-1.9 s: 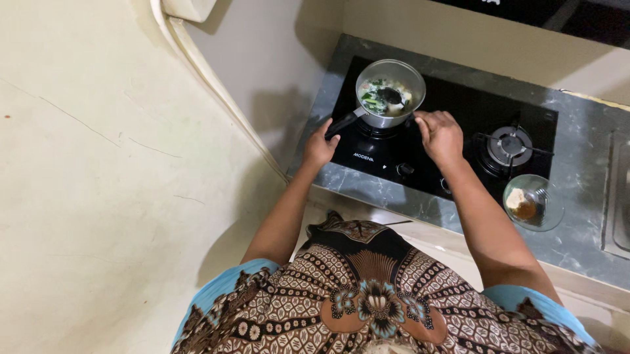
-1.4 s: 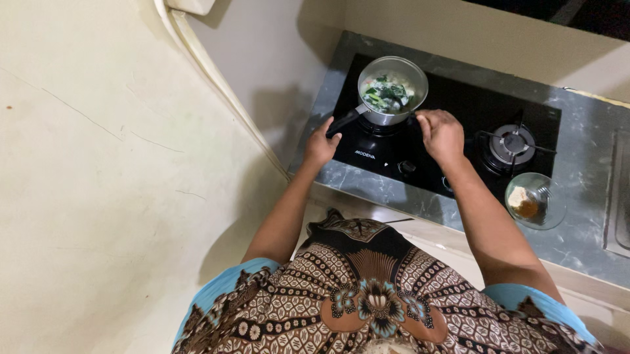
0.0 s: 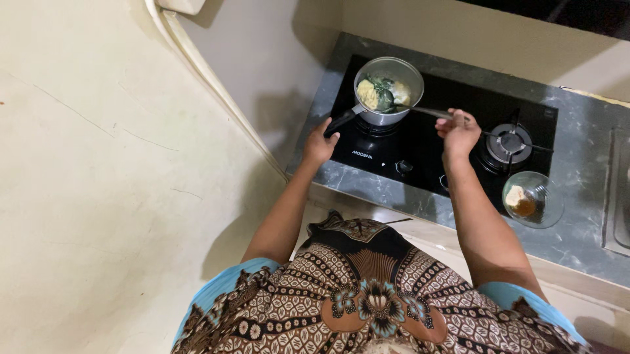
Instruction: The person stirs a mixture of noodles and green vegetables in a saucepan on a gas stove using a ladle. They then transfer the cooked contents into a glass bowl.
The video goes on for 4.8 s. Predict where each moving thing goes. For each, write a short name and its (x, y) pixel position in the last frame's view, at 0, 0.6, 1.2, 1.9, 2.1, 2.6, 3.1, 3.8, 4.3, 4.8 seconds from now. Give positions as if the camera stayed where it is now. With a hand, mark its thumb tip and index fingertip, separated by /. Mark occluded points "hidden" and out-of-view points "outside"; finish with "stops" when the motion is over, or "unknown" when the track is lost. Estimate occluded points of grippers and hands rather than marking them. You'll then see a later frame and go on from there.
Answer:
black ladle: (415, 109) (391, 104) (414, 112) (409, 91) (401, 100) (403, 97) (403, 114) (398, 109) (392, 109) (393, 89)
right hand: (459, 110)/(450, 110) (401, 121)/(401, 117) (454, 112)/(442, 113) (431, 109)/(430, 105) (421, 115)/(420, 111) (416, 116)/(415, 109) (415, 129)/(414, 124) (407, 127)/(407, 119) (404, 124)/(403, 119) (398, 109)/(398, 106)

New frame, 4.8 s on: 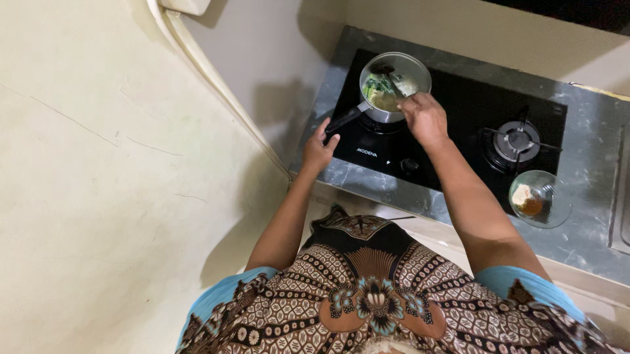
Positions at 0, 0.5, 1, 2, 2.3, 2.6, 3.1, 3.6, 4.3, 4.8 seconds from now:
black ladle: (396, 88) (407, 110) (401, 110) (414, 104) (405, 108) (407, 100) (409, 90) (390, 104) (392, 107) (399, 87)
right hand: (401, 107)/(401, 104) (429, 135)/(425, 127) (415, 125)/(414, 118) (444, 109)/(441, 109) (412, 122)/(412, 119) (415, 118)/(415, 110) (417, 111)/(415, 104) (399, 121)/(399, 116) (400, 120)/(399, 116) (408, 113)/(401, 102)

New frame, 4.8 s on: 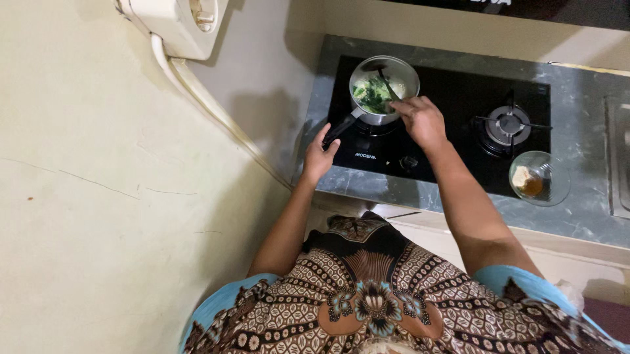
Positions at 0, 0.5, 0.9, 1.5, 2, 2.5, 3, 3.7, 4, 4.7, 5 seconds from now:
black ladle: (390, 90) (383, 103) (395, 107) (385, 107) (387, 110) (384, 107) (394, 107) (412, 87) (385, 110) (402, 102) (419, 85)
right hand: (401, 115)/(393, 105) (393, 115)/(390, 109) (407, 127)/(405, 119) (392, 118)/(388, 110) (397, 122)/(396, 116) (400, 109)/(398, 107) (423, 106)/(417, 105) (429, 106)/(429, 99) (407, 114)/(404, 110) (437, 108)/(431, 105) (445, 107)/(442, 100)

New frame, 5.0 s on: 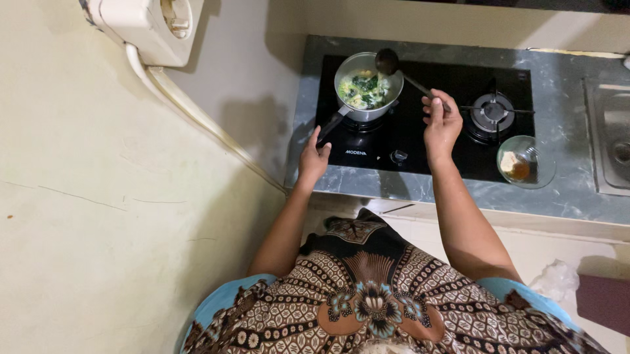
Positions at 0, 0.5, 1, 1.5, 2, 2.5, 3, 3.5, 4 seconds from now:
black ladle: (408, 79) (389, 109) (386, 109) (390, 94) (390, 107) (390, 101) (395, 106) (400, 93) (389, 87)
right hand: (436, 99)/(433, 92) (405, 126)/(402, 120) (398, 117)/(395, 113) (402, 105)/(400, 100) (401, 115)/(398, 111) (401, 97)/(404, 97) (423, 102)/(414, 102) (431, 92)/(424, 91) (403, 104)/(401, 99)

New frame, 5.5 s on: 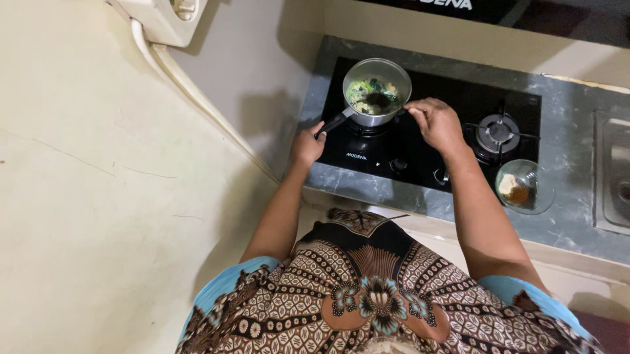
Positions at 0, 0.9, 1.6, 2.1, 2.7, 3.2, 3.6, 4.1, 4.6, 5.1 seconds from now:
black ladle: (395, 105) (391, 112) (408, 109) (410, 97) (398, 109) (384, 103) (393, 116) (392, 101) (387, 98) (393, 101)
right hand: (411, 111)/(409, 108) (402, 122)/(401, 118) (442, 112)/(433, 111) (445, 105)/(439, 103) (409, 114)/(410, 112) (395, 118)/(393, 113) (407, 127)/(404, 121) (411, 108)/(408, 105) (398, 111)/(395, 105) (412, 110)/(410, 107)

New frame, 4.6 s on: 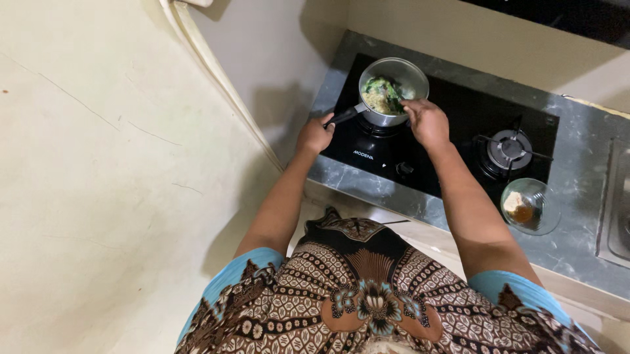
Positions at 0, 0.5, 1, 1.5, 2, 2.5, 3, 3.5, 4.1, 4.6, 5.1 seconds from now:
black ladle: (397, 96) (402, 99) (389, 112) (399, 109) (408, 100) (391, 115) (411, 103) (391, 113) (402, 93) (403, 114) (401, 110)
right hand: (406, 110)/(404, 104) (421, 110)/(419, 107) (402, 129)/(400, 122) (403, 124)/(402, 120) (414, 118)/(413, 113) (397, 131)/(397, 127) (415, 118)/(416, 115) (403, 129)/(402, 127) (412, 119)/(410, 112) (417, 129)/(409, 122) (418, 132)/(413, 125)

